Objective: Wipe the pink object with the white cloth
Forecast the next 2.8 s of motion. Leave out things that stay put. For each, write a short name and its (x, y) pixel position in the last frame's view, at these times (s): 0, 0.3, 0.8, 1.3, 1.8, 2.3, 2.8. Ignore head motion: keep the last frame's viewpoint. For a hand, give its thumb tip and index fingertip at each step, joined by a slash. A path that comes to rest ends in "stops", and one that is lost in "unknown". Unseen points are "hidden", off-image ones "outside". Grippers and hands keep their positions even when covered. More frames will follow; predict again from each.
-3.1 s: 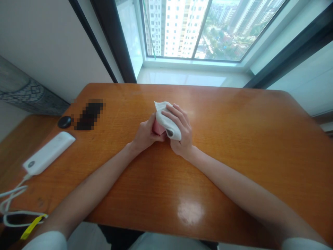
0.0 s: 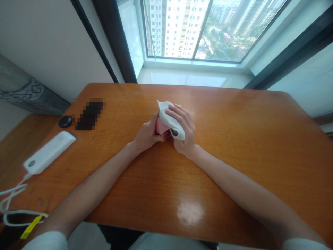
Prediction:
pink plastic container: (163, 126) (170, 121) (161, 128) (159, 127) (163, 124) (160, 124) hidden
white cloth: (171, 120) (184, 112) (169, 121) (166, 122) (173, 115) (171, 118) (165, 124)
left hand: (167, 134)/(164, 113) (170, 134)/(164, 115) (169, 135)/(164, 118) (167, 132)/(161, 119) (167, 131)/(161, 116) (167, 131)/(161, 117) (167, 130)/(161, 120)
right hand: (173, 127)/(166, 111) (184, 113)/(175, 108) (170, 127)/(163, 112) (167, 131)/(159, 114) (171, 125)/(164, 108) (169, 128)/(164, 110) (163, 134)/(157, 116)

